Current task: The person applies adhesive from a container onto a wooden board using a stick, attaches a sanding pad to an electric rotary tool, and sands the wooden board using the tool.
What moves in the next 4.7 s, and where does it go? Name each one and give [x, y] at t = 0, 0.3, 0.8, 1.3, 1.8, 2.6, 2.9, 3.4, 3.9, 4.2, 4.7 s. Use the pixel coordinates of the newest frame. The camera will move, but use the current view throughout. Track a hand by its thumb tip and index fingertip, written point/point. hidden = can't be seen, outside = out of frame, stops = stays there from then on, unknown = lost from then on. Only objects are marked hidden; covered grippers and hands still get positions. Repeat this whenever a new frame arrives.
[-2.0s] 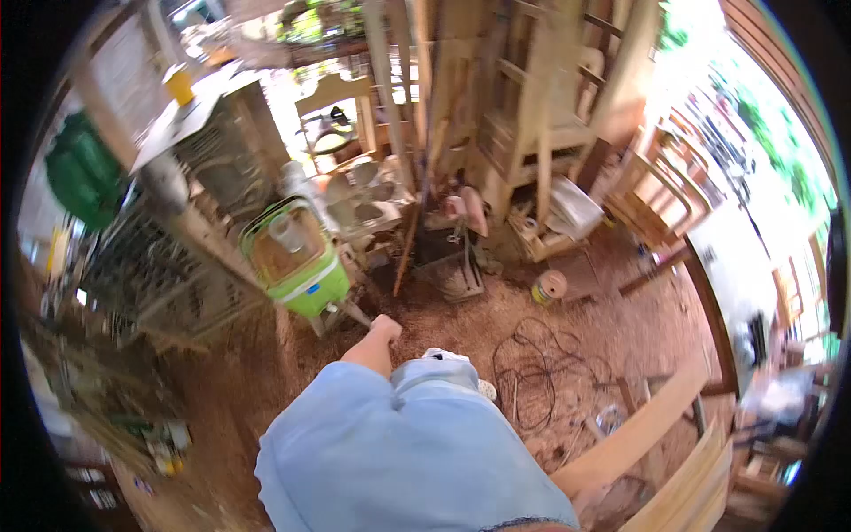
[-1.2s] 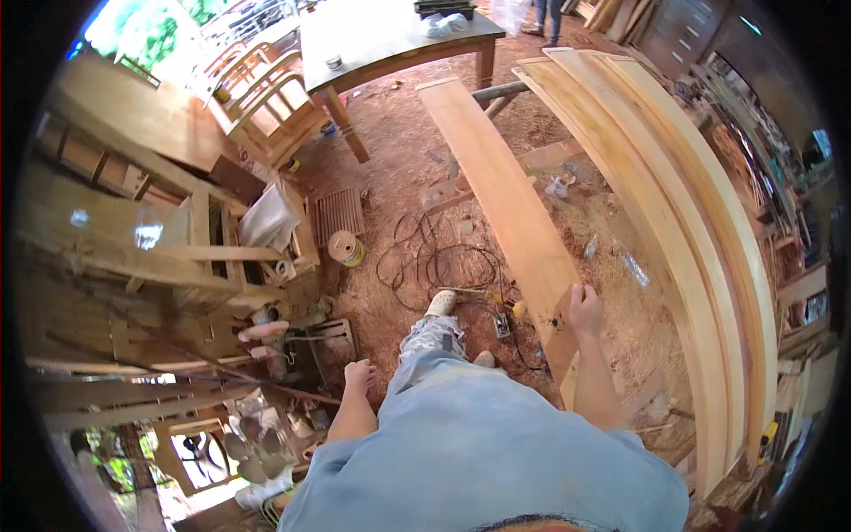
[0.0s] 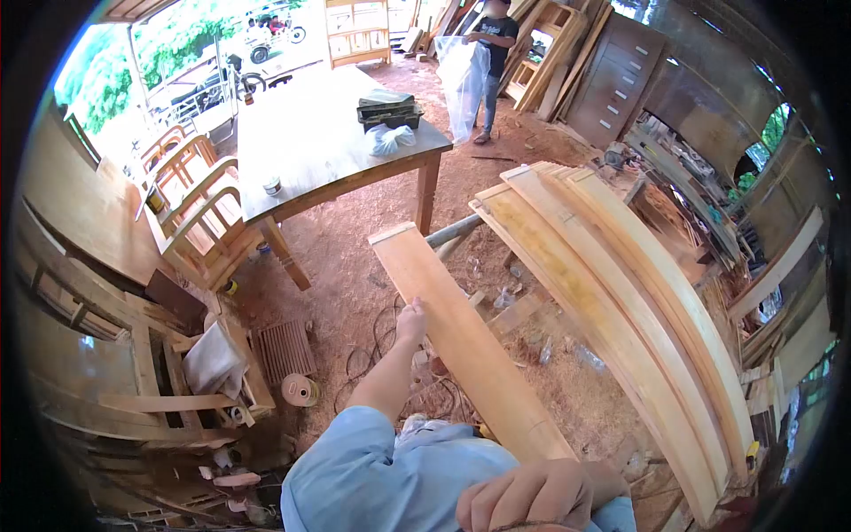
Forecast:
long wooden board with dark knots: [521, 423] [521, 420] [512, 424] [500, 424] [506, 417] [526, 438] [510, 421] [510, 418] [508, 418] [509, 421] [518, 437]
left hand: [416, 294]/[414, 306] [416, 294]/[414, 304] [416, 292]/[415, 304] [416, 295]/[425, 302] [407, 283]/[410, 292] [429, 313]/[416, 309] [436, 282]/[423, 282] [420, 272]/[408, 277] [408, 286]/[398, 291] [432, 271]/[424, 268] [368, 304]/[361, 307]
right hand: outside outside outside outside [561, 447]/[577, 436] [583, 461]/[591, 460] [557, 444]/[574, 437] [561, 445]/[573, 439] [562, 445]/[574, 438] [561, 445]/[573, 440] [570, 474]/[574, 469]

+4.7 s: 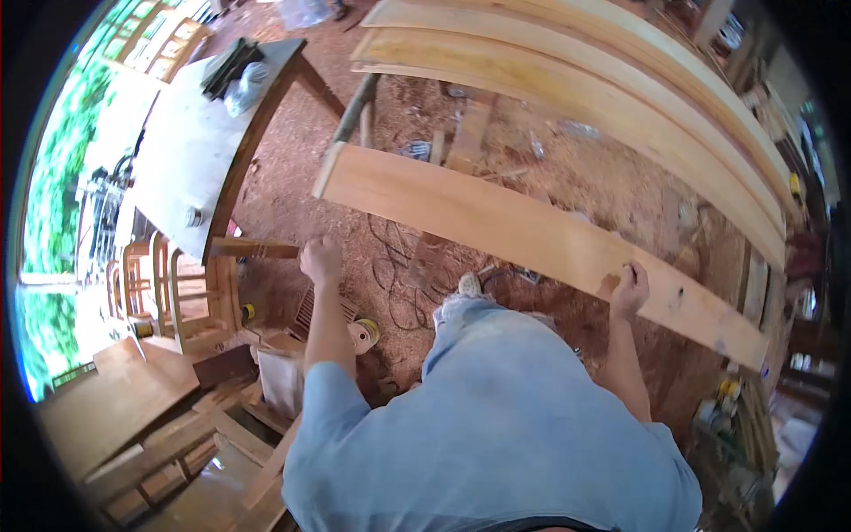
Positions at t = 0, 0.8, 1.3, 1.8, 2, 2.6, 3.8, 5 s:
long wooden board with dark knots: [558, 247] [597, 250] [597, 240] stops
yellow rotary sander with white disc: hidden [542, 252] [542, 252] [542, 252] [542, 252] [530, 246] [479, 323] [510, 368]
left hand: [329, 233]/[327, 240] [484, 216]/[482, 211] [590, 335]/[577, 342] [565, 350]/[561, 335] [507, 336]/[498, 324] [485, 356]/[485, 363] [437, 335]/[443, 336] [506, 304]/[499, 302]
right hand: [629, 266]/[630, 258] [671, 306]/[671, 302] [626, 327]/[614, 327] [555, 328]/[537, 331] [530, 332]/[506, 346] [492, 260]/[492, 262] [507, 332]/[502, 328] [531, 399]/[522, 384]

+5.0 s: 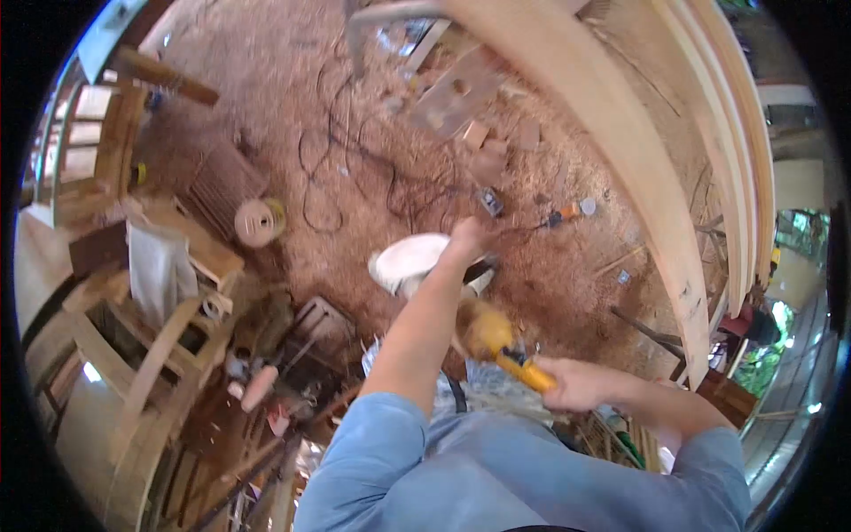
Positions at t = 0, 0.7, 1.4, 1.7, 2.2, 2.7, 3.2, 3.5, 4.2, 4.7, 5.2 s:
yellow rotary sander with white disc: [481, 326] [572, 429] [728, 451] [712, 403] [704, 430] [614, 374] [661, 421] [660, 414] [651, 395] [636, 379] [640, 383]
left hand: [490, 235]/[475, 229] [310, 393]/[376, 370] unknown
right hand: [546, 394]/[526, 365] [618, 390]/[613, 368] unknown

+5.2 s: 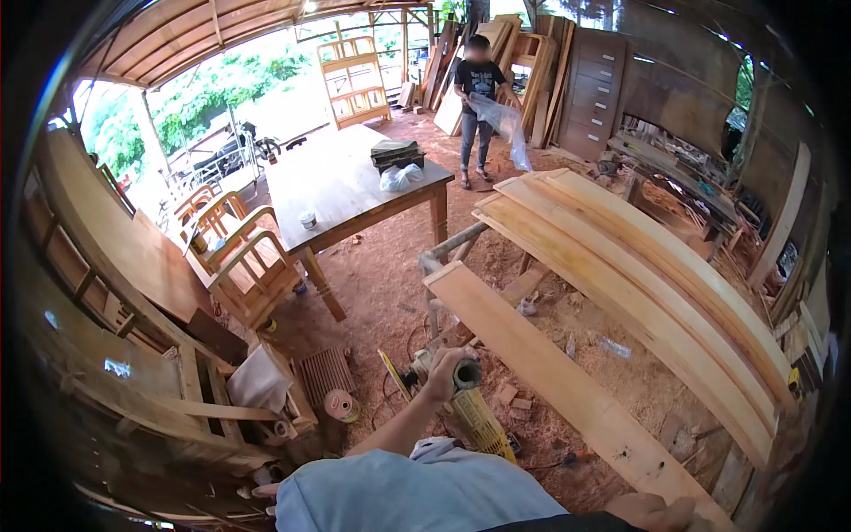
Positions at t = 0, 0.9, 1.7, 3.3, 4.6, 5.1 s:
yellow rotary sander with white disc: [476, 418] [477, 422] [494, 427] [519, 422] hidden hidden
left hand: [465, 356]/[470, 352] [469, 359]/[475, 359] [472, 365]/[477, 363] [530, 366]/[534, 359] unknown

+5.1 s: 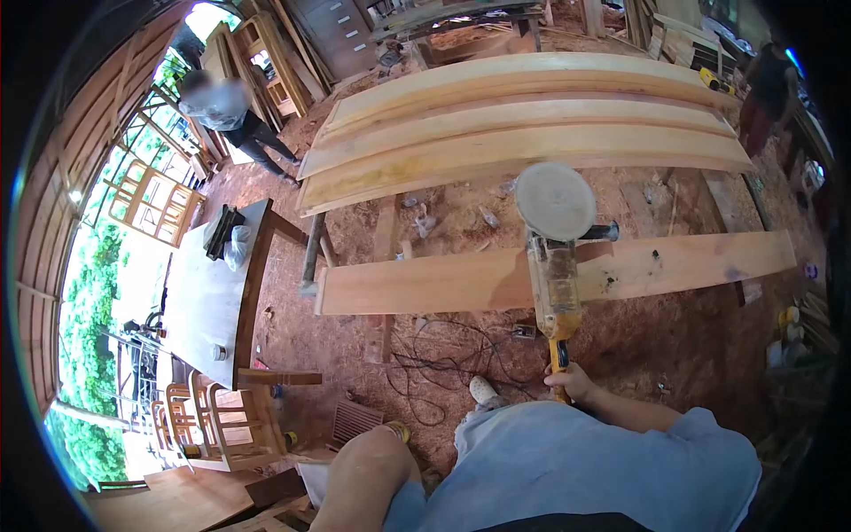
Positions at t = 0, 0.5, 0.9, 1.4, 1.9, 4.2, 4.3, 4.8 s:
yellow rotary sander with white disc: hidden [550, 288] [551, 288] [551, 289] [549, 280] [554, 298] [557, 304] [527, 318]

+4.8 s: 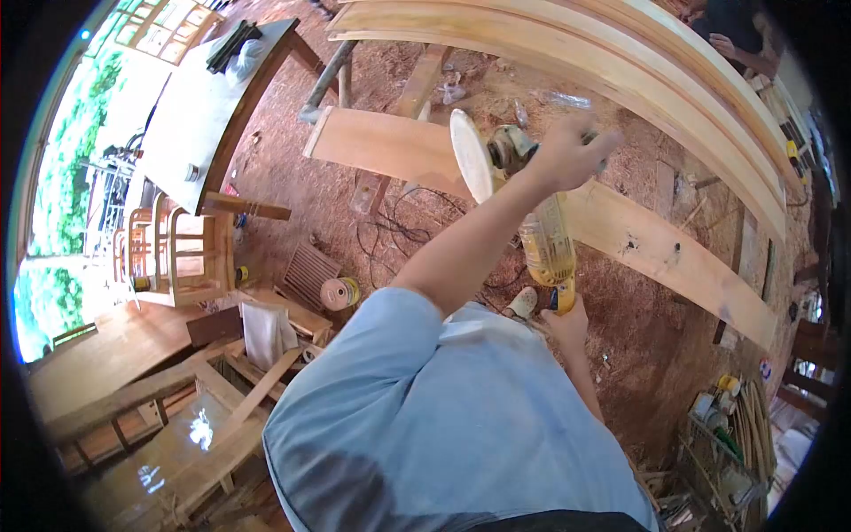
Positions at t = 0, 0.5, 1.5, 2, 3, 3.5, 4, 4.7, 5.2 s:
yellow rotary sander with white disc: [545, 233] [509, 237] [548, 244] [538, 202] [546, 188] [558, 202] [548, 204] [545, 155] [545, 155]
left hand: [616, 138]/[594, 156] [431, 244]/[412, 241] [490, 219]/[484, 207] [549, 84]/[558, 90] [455, 154]/[460, 171] [457, 248]/[449, 242] [312, 283]/[310, 286] [273, 205]/[273, 208] [268, 133]/[273, 131]
right hand: [548, 306]/[560, 292] [550, 317]/[542, 300] [561, 323]/[564, 300] [548, 298]/[570, 275] [625, 250]/[625, 227] [597, 189]/[614, 169] [513, 124]/[559, 119] [515, 113]/[553, 132] [393, 61]/[424, 58]

